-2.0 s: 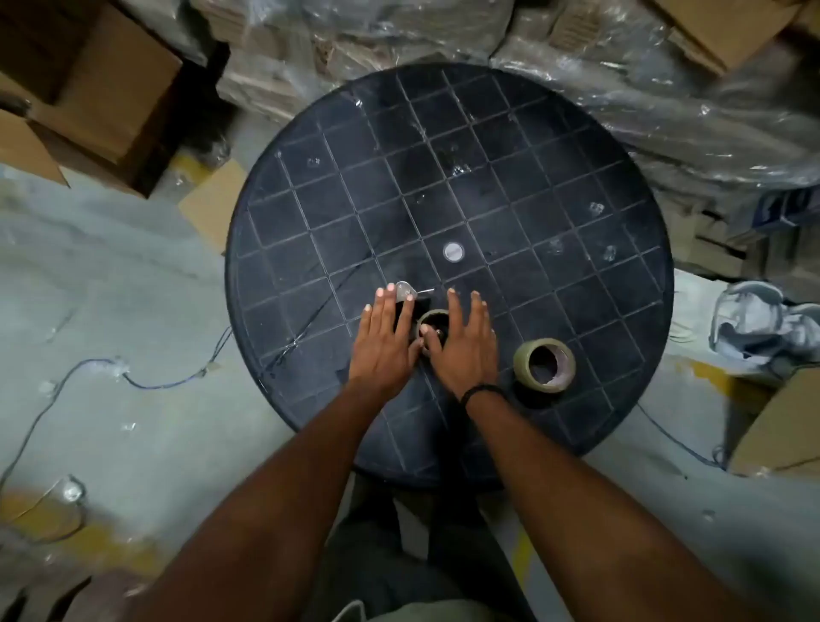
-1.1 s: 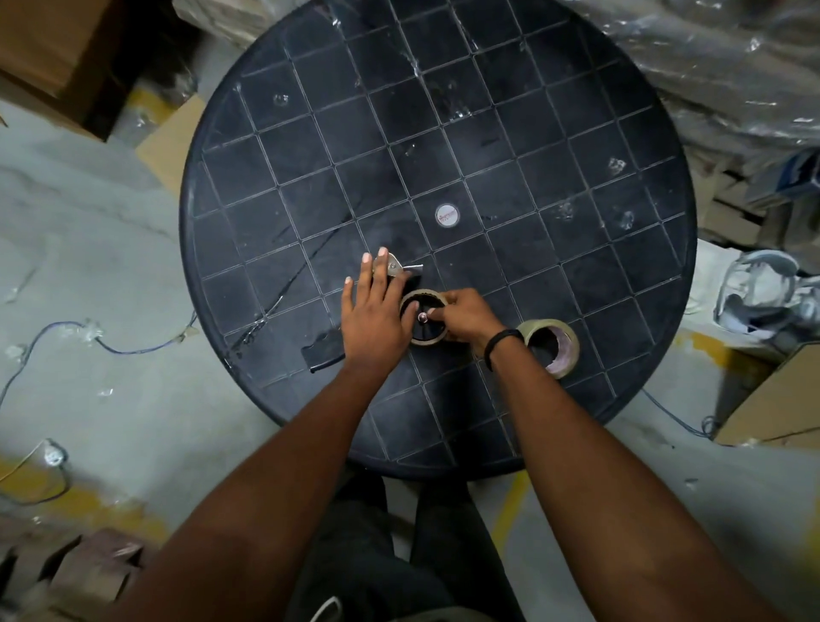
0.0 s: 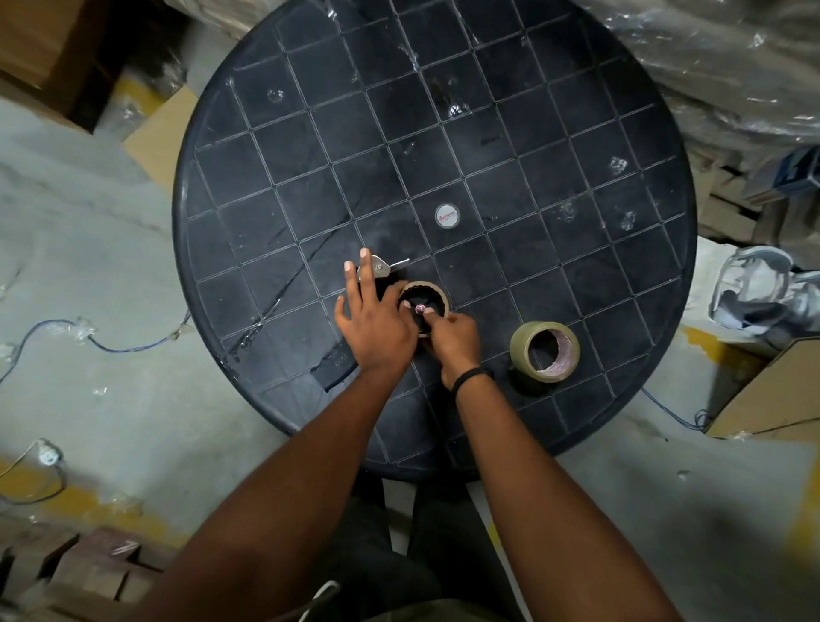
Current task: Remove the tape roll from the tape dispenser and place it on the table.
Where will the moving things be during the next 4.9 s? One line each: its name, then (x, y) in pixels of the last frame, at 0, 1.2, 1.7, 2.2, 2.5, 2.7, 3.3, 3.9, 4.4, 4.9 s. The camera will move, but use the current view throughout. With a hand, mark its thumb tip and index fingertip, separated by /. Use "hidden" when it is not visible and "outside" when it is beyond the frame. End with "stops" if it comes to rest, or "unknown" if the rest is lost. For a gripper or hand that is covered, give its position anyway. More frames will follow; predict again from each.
thin brownish tape roll: (423, 308) (423, 311) (420, 311) (425, 304) (422, 303) (421, 303) (429, 305) (431, 310) (459, 287) (527, 266)
black and metal tape dispenser gun: (377, 308) (377, 307) (377, 309) (381, 306) (379, 305) (378, 306) (373, 306) (376, 305) (403, 301) (391, 306)
left hand: (401, 307)/(404, 286) (412, 308)/(403, 302) (408, 309)/(404, 314) (420, 303)/(401, 307) (416, 302)/(407, 302) (412, 301)/(404, 308) (412, 310)/(417, 276) (417, 289)/(419, 276) (435, 311)/(405, 259) (521, 307)/(516, 247)
right hand: (421, 309)/(424, 326) (422, 320)/(427, 322) (424, 312)/(435, 311) (423, 314)/(424, 318) (422, 303)/(438, 302) (423, 305)/(446, 298) (430, 309)/(440, 301) (440, 303)/(449, 291) (469, 277)/(477, 274) (539, 266)/(538, 278)

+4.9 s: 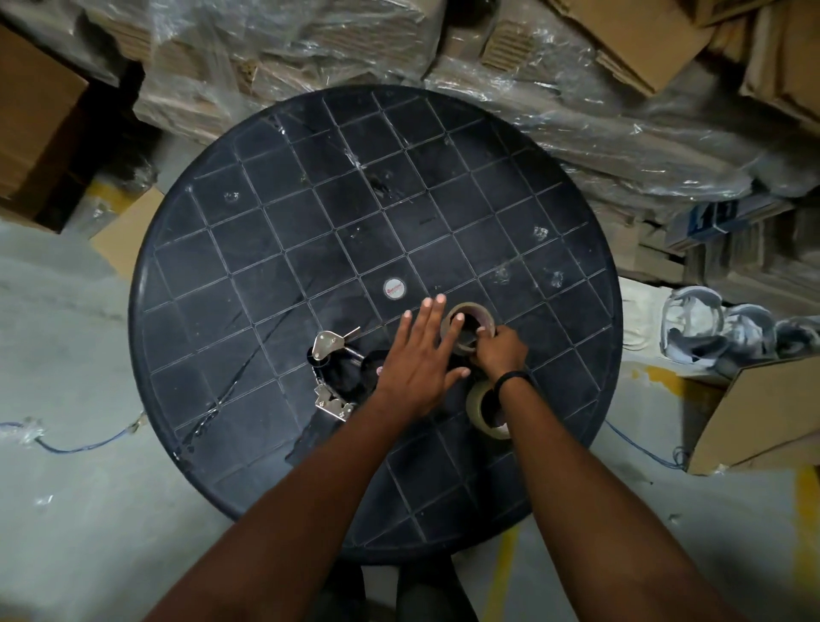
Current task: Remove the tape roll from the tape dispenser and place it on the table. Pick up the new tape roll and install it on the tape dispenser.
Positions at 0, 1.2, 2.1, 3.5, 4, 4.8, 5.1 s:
thick yellowish tape roll: (491, 409) (514, 396) (452, 385) (451, 387) (472, 398) (399, 371) (384, 384)
left hand: (466, 367)/(454, 313) (451, 440)/(457, 439) (324, 373)/(318, 375) (405, 414)/(411, 413) (405, 362)/(436, 397) (360, 372)/(360, 371) (348, 400)/(345, 390)
right hand: (481, 327)/(483, 338) (518, 406)/(517, 398) (458, 400)/(464, 399) (459, 392)/(492, 377) (492, 399)/(498, 376) (418, 375)/(443, 337) (412, 374)/(411, 337)

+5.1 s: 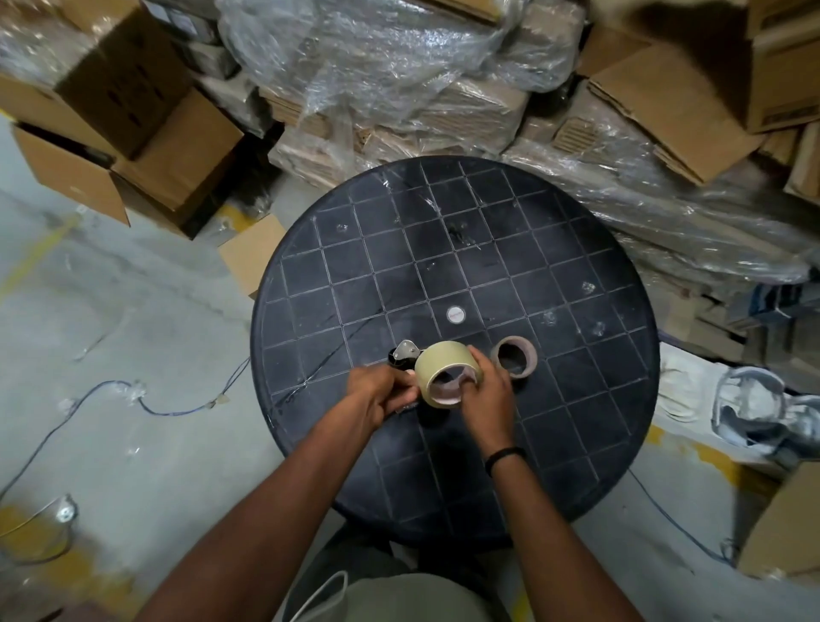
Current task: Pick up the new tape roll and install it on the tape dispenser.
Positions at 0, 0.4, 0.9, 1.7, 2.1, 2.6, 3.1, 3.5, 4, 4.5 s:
thick yellowish tape roll: (447, 373) (443, 379) (457, 391) (435, 391) (433, 389) (431, 387) (439, 390) (438, 387) (432, 380) (440, 387)
left hand: (415, 386)/(412, 379) (375, 365)/(370, 368) (358, 361)/(354, 366) (349, 362)/(347, 362) (344, 365)/(342, 363) (349, 360)/(348, 359) (353, 350)/(353, 349) (363, 341)/(361, 342) (380, 334)/(378, 336) (424, 345)/(412, 339)
right hand: (466, 375)/(469, 347) (471, 379)/(458, 355) (462, 381)/(444, 365) (424, 362)/(425, 369) (425, 359)/(430, 369) (421, 360)/(432, 361) (373, 383)/(396, 346) (376, 375)/(386, 347) (361, 426)/(389, 439) (359, 423)/(374, 413)

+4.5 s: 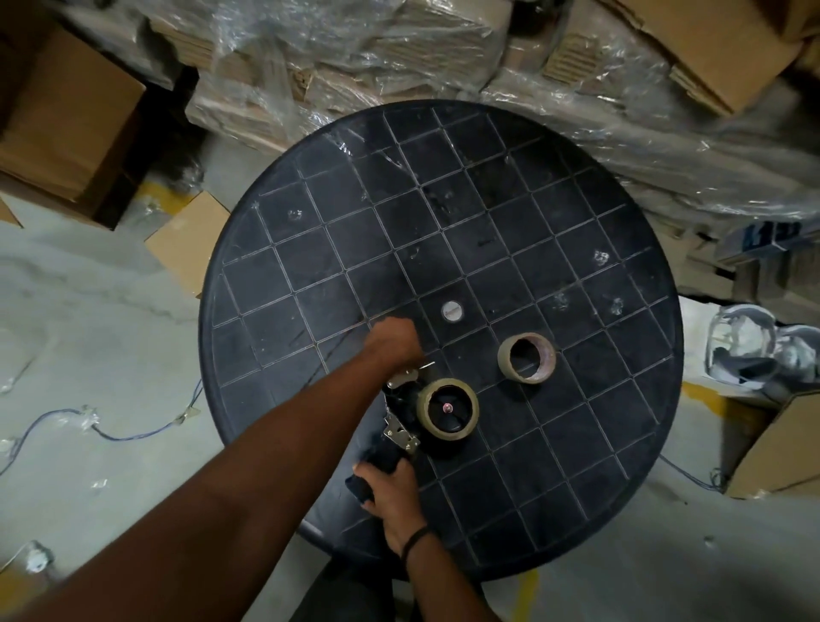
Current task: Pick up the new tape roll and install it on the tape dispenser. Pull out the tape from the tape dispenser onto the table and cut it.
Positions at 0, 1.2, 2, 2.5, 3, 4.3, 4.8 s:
thick yellowish tape roll: (447, 409) (397, 374) (405, 372) (396, 366) (455, 485) hidden outside
black and metal tape dispenser gun: (405, 413) (396, 406) (399, 403) (399, 403) (457, 525) hidden outside
left hand: (421, 361)/(405, 353) (358, 427)/(329, 370) (361, 447)/(354, 376) (365, 458)/(355, 379) (363, 460)/(354, 378) (368, 463)/(359, 377) (371, 467)/(362, 379)
right hand: (356, 471)/(371, 451) (383, 445)/(396, 457) (400, 437)/(412, 440) (405, 447)/(416, 439) (460, 564)/(464, 564) unknown

